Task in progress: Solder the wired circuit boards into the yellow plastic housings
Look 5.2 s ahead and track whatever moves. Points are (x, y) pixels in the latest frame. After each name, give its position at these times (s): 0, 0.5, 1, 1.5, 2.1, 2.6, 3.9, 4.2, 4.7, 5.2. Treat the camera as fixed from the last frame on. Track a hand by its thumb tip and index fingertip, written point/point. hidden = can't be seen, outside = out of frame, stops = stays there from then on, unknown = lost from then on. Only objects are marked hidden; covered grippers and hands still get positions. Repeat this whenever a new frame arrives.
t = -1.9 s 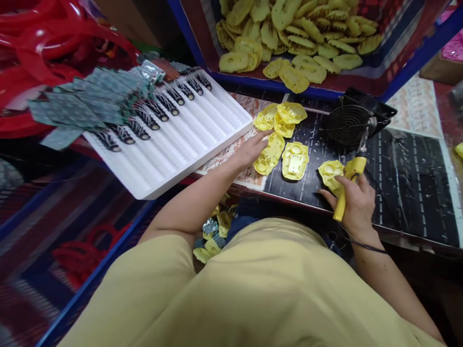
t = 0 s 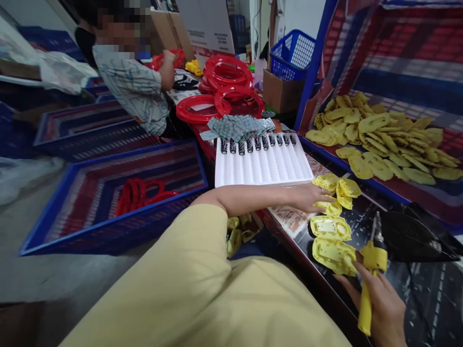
yellow soldering gun: (373, 259) (379, 259) (367, 256) (365, 253) (363, 250) (355, 247) outside (393, 322) (399, 318) (395, 322)
yellow plastic housing: (334, 256) (333, 251) (333, 254) (333, 254) (334, 253) (333, 251) (343, 262) stops
brown-backed wired circuit board: hidden hidden (298, 144) (320, 157) (313, 150) (317, 215) hidden hidden hidden hidden
left hand: (321, 208)/(329, 201) (281, 126)/(278, 128) (302, 119)/(297, 121) (322, 131)/(320, 133) (316, 124)/(316, 127) (364, 219)/(341, 200) (334, 251)/(331, 254) stops
right hand: (342, 270)/(353, 255) (357, 261)/(368, 254) (340, 265)/(345, 256) (339, 265)/(343, 257) (340, 262)/(344, 254) (332, 260)/(339, 255) outside (391, 339)/(402, 345) (394, 336)/(404, 339) unknown

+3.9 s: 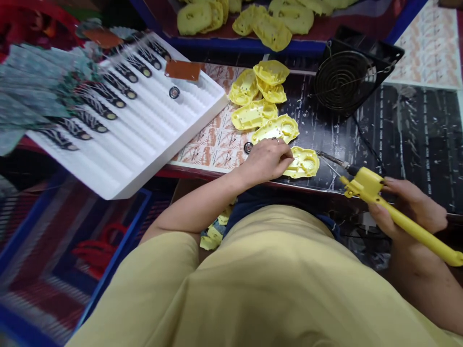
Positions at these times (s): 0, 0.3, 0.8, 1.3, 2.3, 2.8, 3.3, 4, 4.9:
yellow soldering gun: (366, 185) (347, 180) (350, 174) (349, 179) (345, 189) (354, 188) (367, 156) (324, 143) (330, 140)
yellow plastic housing: (298, 163) (298, 163) (297, 163) (298, 163) (300, 162) (299, 163) (299, 162) (298, 164) (289, 170)
left hand: (287, 159)/(288, 162) (288, 158)/(288, 163) (287, 158)/(287, 161) (287, 158)/(287, 162) (287, 164)/(289, 168) (287, 163)/(287, 168) (288, 157)/(286, 158) (285, 156)/(286, 159) (180, 84)/(175, 67)
right hand: (362, 199)/(373, 182) (349, 192)/(357, 191) (350, 190)/(357, 187) unknown

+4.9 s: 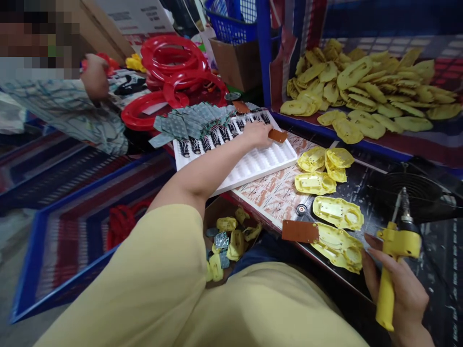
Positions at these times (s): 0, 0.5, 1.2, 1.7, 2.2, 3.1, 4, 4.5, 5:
yellow soldering gun: (396, 244) (403, 242) (415, 240) (377, 205) outside (392, 277) (438, 291) (419, 283) (416, 282)
yellow plastic housing: (338, 213) (338, 213) (338, 213) (346, 218) (352, 225) stops
brown-backed wired circuit board: (277, 136) (316, 180) (350, 249) (298, 206) (308, 217) stops
left hand: (269, 141)/(271, 130) (299, 169)/(317, 167) (387, 215)/(362, 210) (336, 210)/(337, 210) (338, 214)/(341, 218) (337, 215)/(337, 217) (338, 216)/(338, 217) (341, 216)/(343, 213) (338, 210)/(340, 213)

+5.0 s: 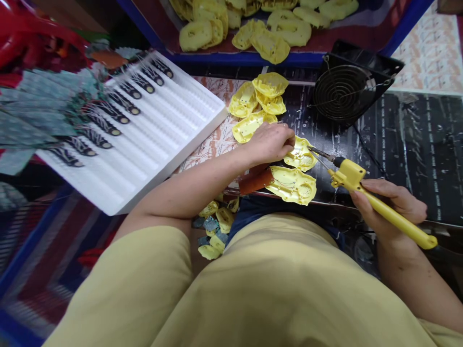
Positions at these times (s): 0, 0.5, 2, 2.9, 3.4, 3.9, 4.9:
yellow soldering gun: (349, 175) (339, 176) (354, 172) (354, 177) (353, 176) (352, 177) hidden
right hand: (345, 191)/(358, 185) (332, 190)/(346, 193) (345, 185)/(364, 194) (349, 189)/(368, 170) (350, 189)/(369, 169) (348, 191)/(372, 171) unknown

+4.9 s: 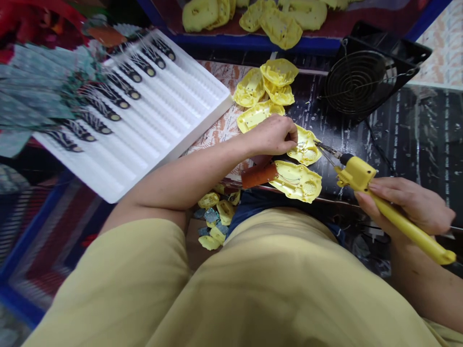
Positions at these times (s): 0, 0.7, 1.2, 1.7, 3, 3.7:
yellow soldering gun: hidden (380, 173) (369, 171) hidden (330, 152) (349, 150)
yellow plastic housing: (296, 180) (296, 182) (175, 247) hidden hidden hidden
yellow plastic housing: (302, 146) (295, 141) (192, 217) hidden hidden hidden
yellow plastic housing: (260, 116) (260, 116) (260, 116) (285, 141) (292, 164) (289, 169)
yellow plastic housing: (279, 92) (279, 92) (279, 92) (279, 92) (290, 106) (275, 105)
brown-backed wired circuit board: (259, 174) (265, 180) (151, 235) hidden hidden hidden
left hand: (288, 146)/(290, 149) (269, 191)/(281, 162) (241, 188)/(251, 159) (286, 146)/(288, 125) (278, 126)/(279, 128) (259, 91)/(270, 80)

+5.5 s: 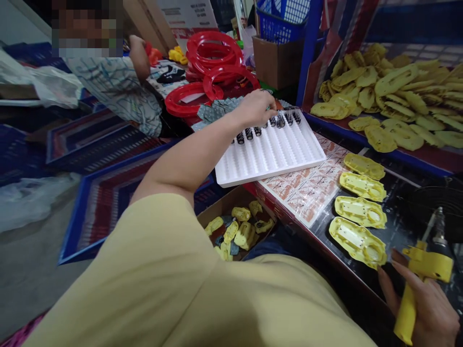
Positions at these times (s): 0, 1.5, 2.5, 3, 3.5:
yellow soldering gun: (425, 265) (451, 277) (425, 248) (460, 296) (434, 313)
green wired circuit board: hidden (394, 262) (317, 220) hidden hidden
left hand: (275, 112)/(274, 115) (410, 238)/(390, 228) (358, 236)/(354, 233) (349, 232)/(349, 235) (349, 233)/(346, 236)
right hand: (380, 260)/(403, 255) (386, 270)/(400, 281) (365, 262)/(385, 251) (407, 307)/(419, 289) (426, 327)/(457, 326)

